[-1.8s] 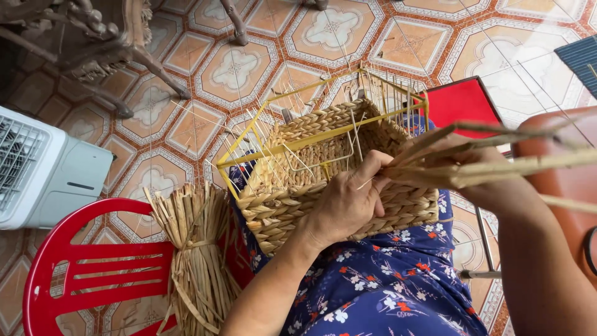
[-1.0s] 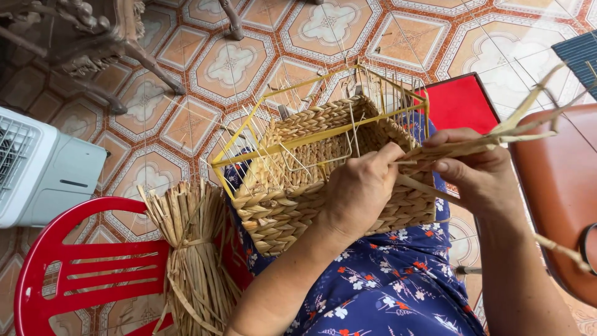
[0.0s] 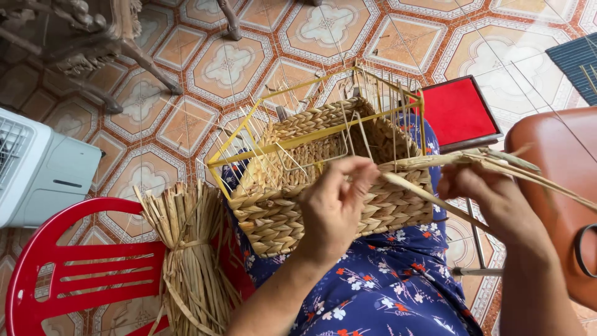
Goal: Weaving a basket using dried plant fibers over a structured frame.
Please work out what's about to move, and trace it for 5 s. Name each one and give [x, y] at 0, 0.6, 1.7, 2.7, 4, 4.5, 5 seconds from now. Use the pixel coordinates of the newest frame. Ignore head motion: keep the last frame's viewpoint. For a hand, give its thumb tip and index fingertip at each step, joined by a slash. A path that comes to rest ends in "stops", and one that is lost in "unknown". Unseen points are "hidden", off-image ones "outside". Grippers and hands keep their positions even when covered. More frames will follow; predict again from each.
bunch of dried fiber weaving strands: [471, 159] [429, 172] [460, 161] [457, 132] [442, 155] [483, 133] [446, 149]
left hand: [381, 172]/[370, 154] [402, 164]/[394, 161] [388, 161]/[385, 152] [423, 177]/[418, 173] [415, 157]/[410, 159] [405, 169]/[407, 147] [405, 159]/[408, 141]
right hand: [457, 181]/[444, 177] [459, 170]/[446, 160] [462, 158]/[451, 152] [441, 153]/[436, 146] [456, 141]/[453, 135] [587, 124]/[540, 116] [461, 152]/[454, 139]

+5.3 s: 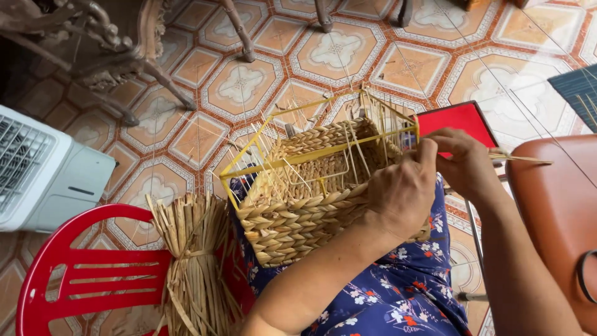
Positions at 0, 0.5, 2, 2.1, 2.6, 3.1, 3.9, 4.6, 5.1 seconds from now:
woven basket on yellow wire frame: [322, 182] [290, 145] [347, 163] [346, 164] [345, 167] [343, 168] stops
bunch of dried fiber weaving strands: [480, 155] [372, 52] [307, 223] [304, 221] [302, 223] [298, 217] [298, 175] [299, 140] [298, 130]
left hand: [427, 162]/[424, 151] [291, 65]/[279, 69] [251, 176]/[252, 173] [250, 177]/[252, 174] [262, 175]/[262, 171] [252, 172]/[258, 174] [273, 188]/[280, 179] [270, 176]/[272, 171] [265, 173]/[264, 171]
right hand: [424, 153]/[421, 142] [435, 162]/[435, 148] [332, 188]/[318, 169] [298, 186]/[285, 167] [283, 179]/[278, 156] [322, 181]/[317, 179] [319, 172]/[316, 162] [293, 182]/[287, 161] [290, 190]/[289, 177]

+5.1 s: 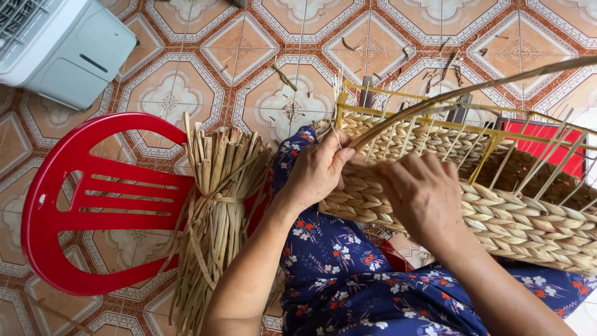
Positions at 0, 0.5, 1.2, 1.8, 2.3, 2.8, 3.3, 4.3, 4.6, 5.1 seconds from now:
woven basket on yellow wire frame: [460, 187] [463, 187] [464, 186] [466, 184] [470, 189] [465, 185] [462, 184] [410, 159] [409, 162] [409, 164]
bunch of dried fiber weaving strands: [420, 112] [389, 177] [410, 150] [405, 199] [416, 159] [400, 191] [407, 193] [415, 183] [415, 189] [417, 191]
left hand: [351, 148]/[349, 144] [346, 150]/[349, 149] [366, 153]/[368, 149] [353, 151]/[352, 138] [382, 167]/[381, 158] [372, 148]/[377, 143] [392, 160]/[402, 148] [218, 198]/[214, 188] [222, 199]/[218, 188] [224, 200]/[216, 195]
right hand: [377, 181]/[381, 164] [387, 166]/[374, 158] [415, 145]/[417, 141] [428, 212]/[412, 201] [438, 164]/[439, 143] [403, 167]/[389, 158] [420, 165]/[420, 159] [427, 169]/[431, 162] [426, 171]/[431, 164] [424, 172]/[429, 167]

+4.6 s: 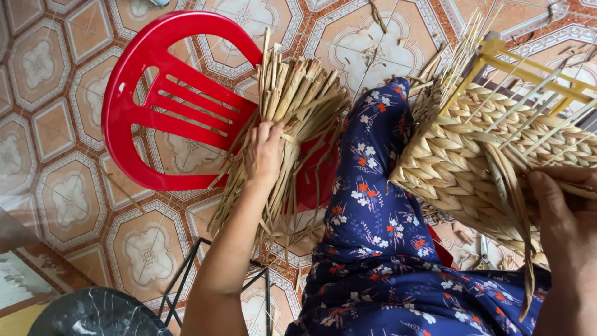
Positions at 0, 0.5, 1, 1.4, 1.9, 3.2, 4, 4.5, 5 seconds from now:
woven basket on yellow wire frame: [518, 159] [516, 161] [524, 162] [527, 164] [528, 167] [533, 167] [594, 198] outside outside
bunch of dried fiber weaving strands: [515, 191] [516, 194] [521, 194] [519, 194] [516, 195] [515, 191] [522, 211] [528, 221] [509, 220]
long dried fiber strand: hidden hidden hidden hidden hidden [269, 72] [544, 283] [583, 201] outside
left hand: [281, 139]/[281, 126] [281, 141]/[276, 134] [259, 118]/[257, 132] [270, 127]/[275, 117] [269, 117]/[274, 130] [279, 92]/[280, 91] [482, 196]/[492, 180] [510, 151]/[520, 139] [483, 166]/[488, 161]
right hand: [539, 175]/[547, 169] [536, 175]/[543, 171] [542, 176]/[549, 172] [542, 173]/[550, 171] [535, 175]/[542, 175] [553, 185]/[565, 170] outside outside [509, 169]/[521, 149]

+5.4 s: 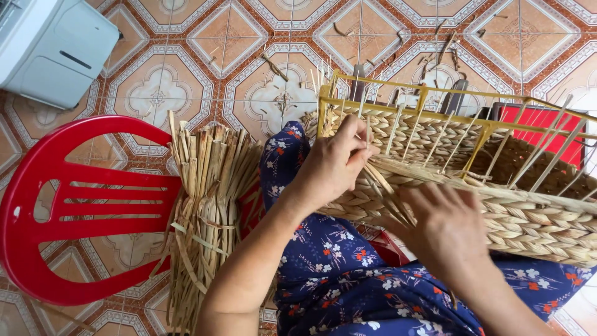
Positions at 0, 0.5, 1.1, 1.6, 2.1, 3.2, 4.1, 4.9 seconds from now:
bunch of dried fiber weaving strands: [392, 196] [444, 100] [402, 166] [457, 176] [449, 188] [439, 167] [434, 207] [444, 209]
long dried fiber strand: [457, 184] [522, 212] [423, 234] [420, 229] [397, 198] [468, 158] [523, 130] [540, 202]
left hand: [369, 148]/[365, 138] [378, 152]/[371, 146] [379, 155]/[379, 154] [353, 142]/[357, 128] [385, 147]/[380, 146] [393, 163]/[393, 157] [396, 163]/[396, 159] [379, 156]/[386, 148]
right hand: [386, 214]/[405, 192] [430, 176]/[418, 159] [415, 169]/[405, 135] [440, 176]/[430, 164] [397, 217]/[419, 187] [464, 162]/[467, 138] [430, 166]/[431, 134] [462, 181]/[463, 175]

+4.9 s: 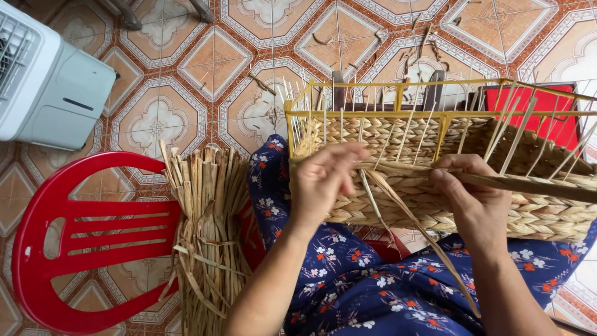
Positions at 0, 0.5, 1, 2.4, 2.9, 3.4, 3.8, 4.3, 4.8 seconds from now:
woven basket on yellow wire frame: [437, 161] [436, 158] [440, 159] [423, 158] [414, 159] [414, 159] [414, 159] [414, 159] [434, 161]
bunch of dried fiber weaving strands: [410, 205] [401, 202] [419, 148] [417, 191] [402, 199] [402, 199] [402, 199] [402, 199] [428, 218]
long dried fiber strand: [513, 185] [486, 188] hidden [428, 233] [428, 233] [428, 233] [428, 233] [428, 233] [452, 246]
long dried fiber strand: hidden hidden hidden hidden hidden [181, 171] [207, 178] [461, 209] [585, 243]
left hand: [351, 159]/[357, 150] [374, 152]/[370, 148] [388, 158]/[385, 156] [287, 174]/[289, 163] [223, 202]/[210, 200] [188, 188]/[190, 182] [201, 198]/[215, 195] [320, 228]/[322, 220] [384, 179]/[382, 157]
right hand: [438, 172]/[439, 166] [414, 209]/[385, 202] [482, 147]/[432, 153] [488, 179]/[480, 186] unknown

